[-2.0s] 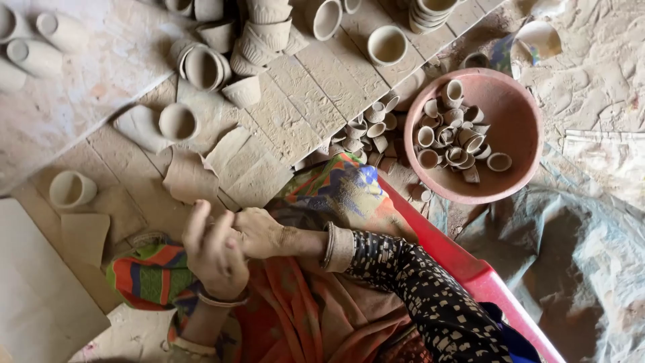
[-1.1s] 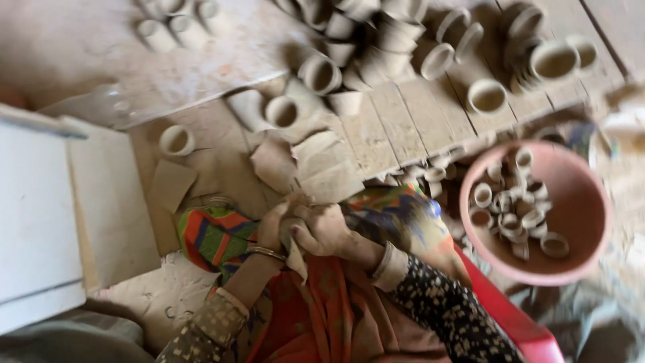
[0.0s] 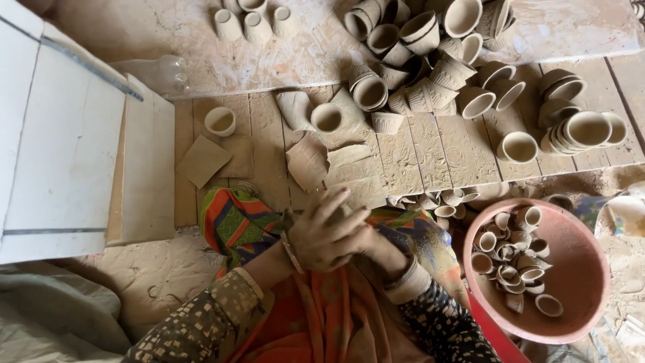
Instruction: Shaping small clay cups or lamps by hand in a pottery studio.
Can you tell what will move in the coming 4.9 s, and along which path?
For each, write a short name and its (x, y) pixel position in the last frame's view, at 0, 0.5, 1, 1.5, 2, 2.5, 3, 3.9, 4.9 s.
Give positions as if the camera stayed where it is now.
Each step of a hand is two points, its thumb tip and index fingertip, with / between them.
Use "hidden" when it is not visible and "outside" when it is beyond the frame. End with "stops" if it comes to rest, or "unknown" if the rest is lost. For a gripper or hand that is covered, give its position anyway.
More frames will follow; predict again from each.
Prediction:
small ribbed clay cup: hidden hidden (338, 206) hidden hidden hidden (384, 195) (329, 196) (330, 205)
worn sandpaper piece: hidden (334, 249) (335, 241) (331, 236) (328, 232) (324, 229) (346, 198) hidden hidden
left hand: (361, 240)/(363, 216) (330, 192)/(337, 188) (337, 197)/(340, 187) (361, 236)/(369, 213) (339, 191)/(347, 180) (316, 179)/(330, 182) (335, 177)/(337, 173) (350, 221)/(350, 205) (343, 223)/(337, 207)
right hand: (337, 222)/(330, 201) (341, 208)/(333, 199) (335, 209)/(328, 204) (338, 213)/(333, 204) (343, 213)/(326, 200) (338, 221)/(335, 204) (405, 176)/(363, 191) (337, 188)/(326, 187) (347, 188)/(326, 190)

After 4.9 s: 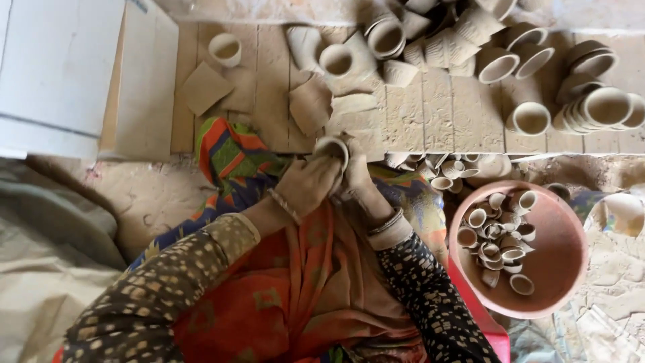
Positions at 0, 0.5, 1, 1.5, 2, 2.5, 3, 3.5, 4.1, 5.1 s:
small ribbed clay cup: (331, 156) (328, 163) (351, 134) (369, 147) (342, 152) (322, 157) (324, 161) (317, 157) (331, 163) (330, 152)
worn sandpaper piece: hidden (269, 128) (282, 143) (299, 161) (292, 146) (318, 159) (280, 156) (309, 160) hidden hidden
left hand: (344, 173)/(339, 156) (303, 214)/(328, 184) (269, 57)/(270, 61) (295, 156)/(304, 131) (347, 182)/(356, 158) (327, 168)/(327, 163) (322, 185)/(333, 169) (321, 169)/(323, 158) (331, 190)/(334, 173) (333, 189)/(338, 166)
right hand: (351, 140)/(329, 140) (330, 148)/(315, 154) (382, 122)/(358, 119) (382, 123)/(350, 134) (366, 135)/(340, 133) (347, 138)/(321, 146) (339, 138)/(319, 148) (343, 137)/(320, 143) (342, 143)/(322, 149) (345, 134)/(327, 146)

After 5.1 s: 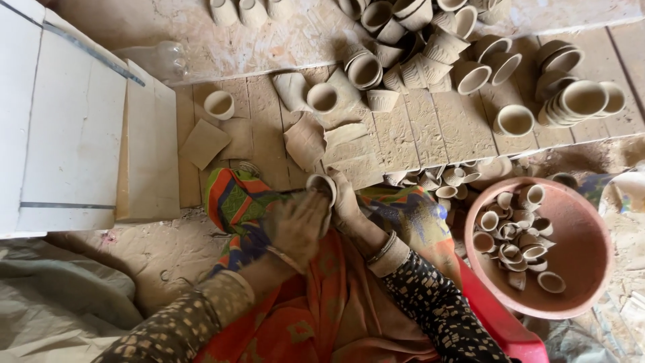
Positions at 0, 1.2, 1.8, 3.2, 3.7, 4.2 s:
small ribbed clay cup: (321, 190) (329, 191) (329, 160) (308, 200) hidden hidden
worn sandpaper piece: hidden (322, 200) hidden (312, 231) (318, 239) (325, 245)
left hand: (327, 224)/(328, 202) (317, 212)/(319, 195) (258, 138)/(249, 120) (322, 175)/(324, 158) (313, 191)/(319, 172) (329, 204)/(334, 187)
right hand: (332, 171)/(317, 184) (338, 170)/(320, 181) (329, 143)/(310, 169) (305, 216)/(300, 207) (311, 205)/(306, 205) (311, 213)/(305, 209)

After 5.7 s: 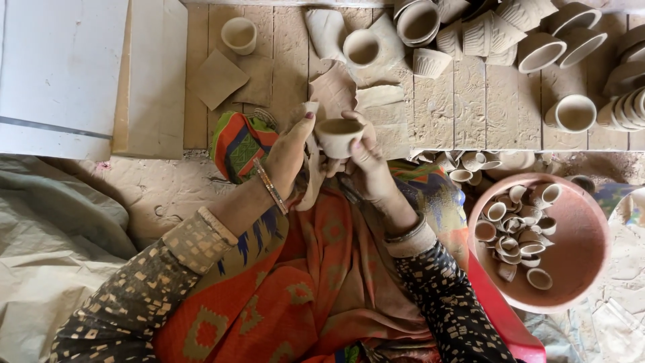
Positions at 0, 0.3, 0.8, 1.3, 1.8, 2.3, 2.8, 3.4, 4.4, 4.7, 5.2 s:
small ribbed clay cup: (339, 137) (341, 125) (342, 130) (341, 128) (336, 130) (347, 125) (345, 133) (344, 131) (328, 142) (324, 145) (340, 140)
worn sandpaper piece: (310, 161) (304, 141) (301, 143) (298, 120) (306, 130) hidden hidden hidden hidden (304, 178) hidden
left hand: (308, 114)/(321, 114) (303, 116)/(313, 112) (293, 113)/(310, 120) (304, 117)/(307, 122) (311, 121)/(314, 108) (325, 134)/(325, 97) (340, 151)/(339, 111) (335, 144)/(336, 109) (334, 138)/(328, 112) (327, 133)/(320, 109) (335, 136)/(328, 96)
right hand: (354, 140)/(345, 111) (376, 123)/(336, 134) (374, 120)/(344, 117) (361, 131)/(341, 119) (335, 154)/(335, 132) (345, 145)/(344, 133) (341, 145)/(339, 140) (338, 150)/(336, 139) (332, 156)/(326, 150) (328, 160)/(323, 158) (337, 153)/(335, 152)

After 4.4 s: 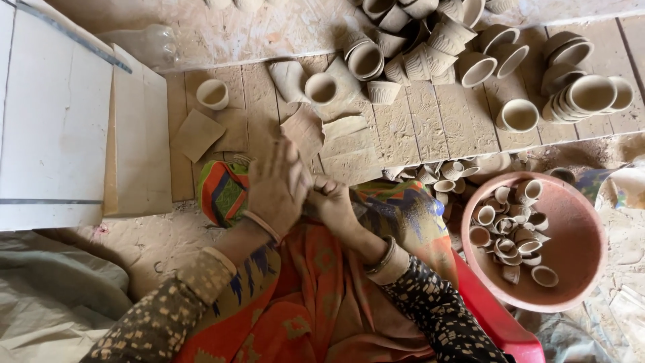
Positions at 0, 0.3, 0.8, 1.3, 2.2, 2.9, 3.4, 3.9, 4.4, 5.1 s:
small ribbed clay cup: (300, 182) (296, 185) (309, 178) (306, 172) (312, 172) (305, 172) (301, 199) hidden hidden hidden
worn sandpaper piece: hidden (282, 218) hidden hidden hidden (278, 195) hidden hidden hidden (286, 245)
left hand: (303, 178)/(295, 155) (296, 173)/(288, 153) (304, 176)/(292, 141) (281, 181)/(279, 158) (314, 189)/(299, 157) (266, 168)/(281, 163) (290, 176)/(289, 155) (299, 194)/(302, 178) (288, 195)/(291, 180) (287, 195)/(285, 174)
right hand: (306, 194)/(300, 189) (303, 197)/(297, 197) (309, 190)/(306, 189) (318, 191)/(311, 180) (315, 187)/(319, 190) (321, 189)/(314, 179) (297, 210)/(287, 203) (305, 208)/(292, 205) (295, 217)/(295, 214) (291, 221)/(294, 220)

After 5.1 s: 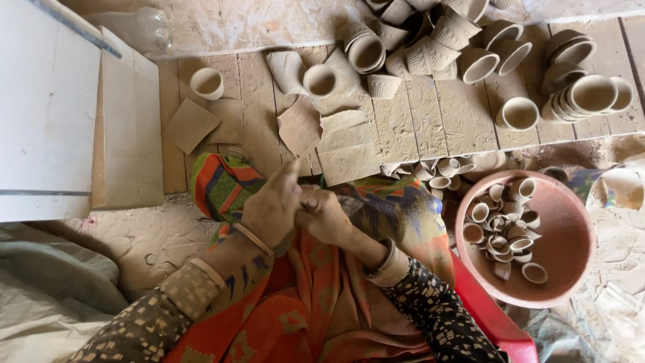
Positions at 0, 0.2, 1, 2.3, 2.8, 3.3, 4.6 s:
small ribbed clay cup: hidden (287, 210) (289, 202) (344, 177) (395, 224) (387, 272) (363, 265)
worn sandpaper piece: (286, 237) (260, 231) (274, 226) (278, 168) (305, 229) (348, 290) (340, 295)
left hand: (289, 187)/(286, 165) (268, 171)/(296, 180) (278, 181)/(297, 185) (261, 136)/(287, 164) (285, 208)/(312, 171) (349, 256)/(368, 222) (344, 265)/(347, 236)
right hand: (293, 213)/(296, 212) (281, 235)/(277, 230) (283, 221)/(278, 213) (355, 206)/(355, 193) (425, 244)/(409, 208) (399, 293)/(398, 278) (439, 284)/(433, 280)

